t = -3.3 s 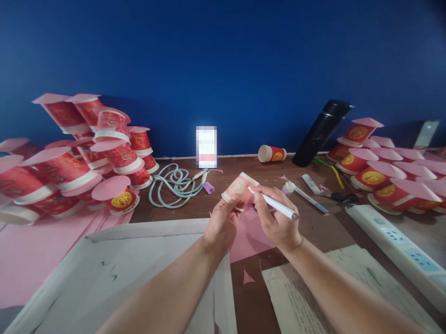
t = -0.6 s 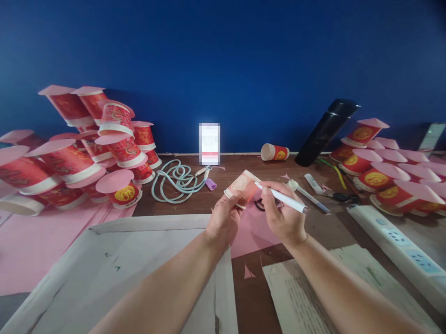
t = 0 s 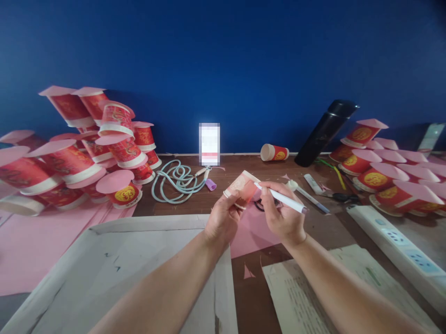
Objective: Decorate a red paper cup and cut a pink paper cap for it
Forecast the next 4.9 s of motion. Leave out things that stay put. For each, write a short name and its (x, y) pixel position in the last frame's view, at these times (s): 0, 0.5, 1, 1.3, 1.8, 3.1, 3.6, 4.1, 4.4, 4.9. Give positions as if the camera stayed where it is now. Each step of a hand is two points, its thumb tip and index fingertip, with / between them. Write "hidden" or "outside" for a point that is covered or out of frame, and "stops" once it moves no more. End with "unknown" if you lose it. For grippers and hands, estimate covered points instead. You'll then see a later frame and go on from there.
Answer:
white marker pen: (282, 198) (282, 198) (282, 199) (282, 198) (280, 200) (276, 202) (279, 202) (275, 203) stops
right hand: (263, 191)/(260, 185) (264, 192)/(261, 185) (263, 191)/(260, 186) (263, 191)/(260, 186) (262, 192)/(258, 186) (258, 195)/(254, 189) (260, 195)/(257, 188) (257, 196)/(253, 189) stops

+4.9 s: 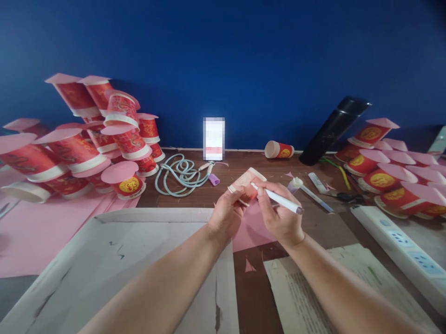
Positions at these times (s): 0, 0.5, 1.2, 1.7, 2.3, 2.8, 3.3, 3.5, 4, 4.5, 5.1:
white marker pen: (278, 199) (279, 199) (279, 198) (279, 198) (284, 200) (287, 199) (283, 197) stops
right hand: (261, 191)/(257, 186) (261, 192)/(257, 186) (261, 192)/(258, 185) (261, 192)/(258, 185) (265, 193)/(262, 185) (267, 191)/(265, 183) (265, 189)/(261, 183) stops

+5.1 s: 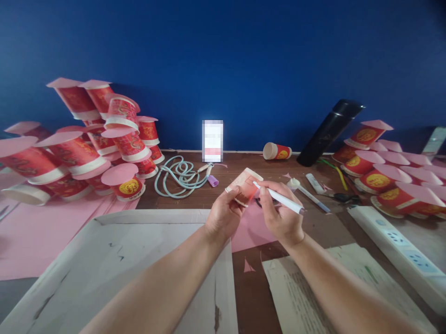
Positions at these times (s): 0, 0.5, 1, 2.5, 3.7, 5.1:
white marker pen: (280, 198) (280, 198) (281, 198) (282, 197) (278, 199) (278, 188)
right hand: (263, 190)/(258, 183) (262, 190)/(258, 184) (263, 191)/(260, 184) (264, 190)/(259, 183) (260, 192)/(256, 187) (271, 184)/(270, 171)

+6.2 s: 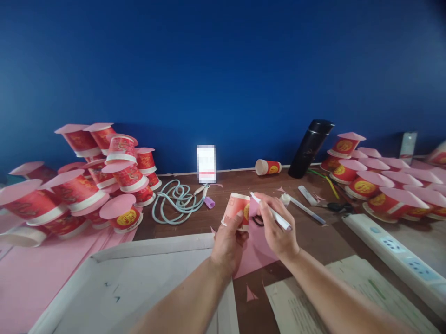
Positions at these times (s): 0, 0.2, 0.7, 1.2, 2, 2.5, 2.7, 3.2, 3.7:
right hand: (263, 206)/(256, 196) (257, 213)/(254, 205) (255, 212)/(255, 207) stops

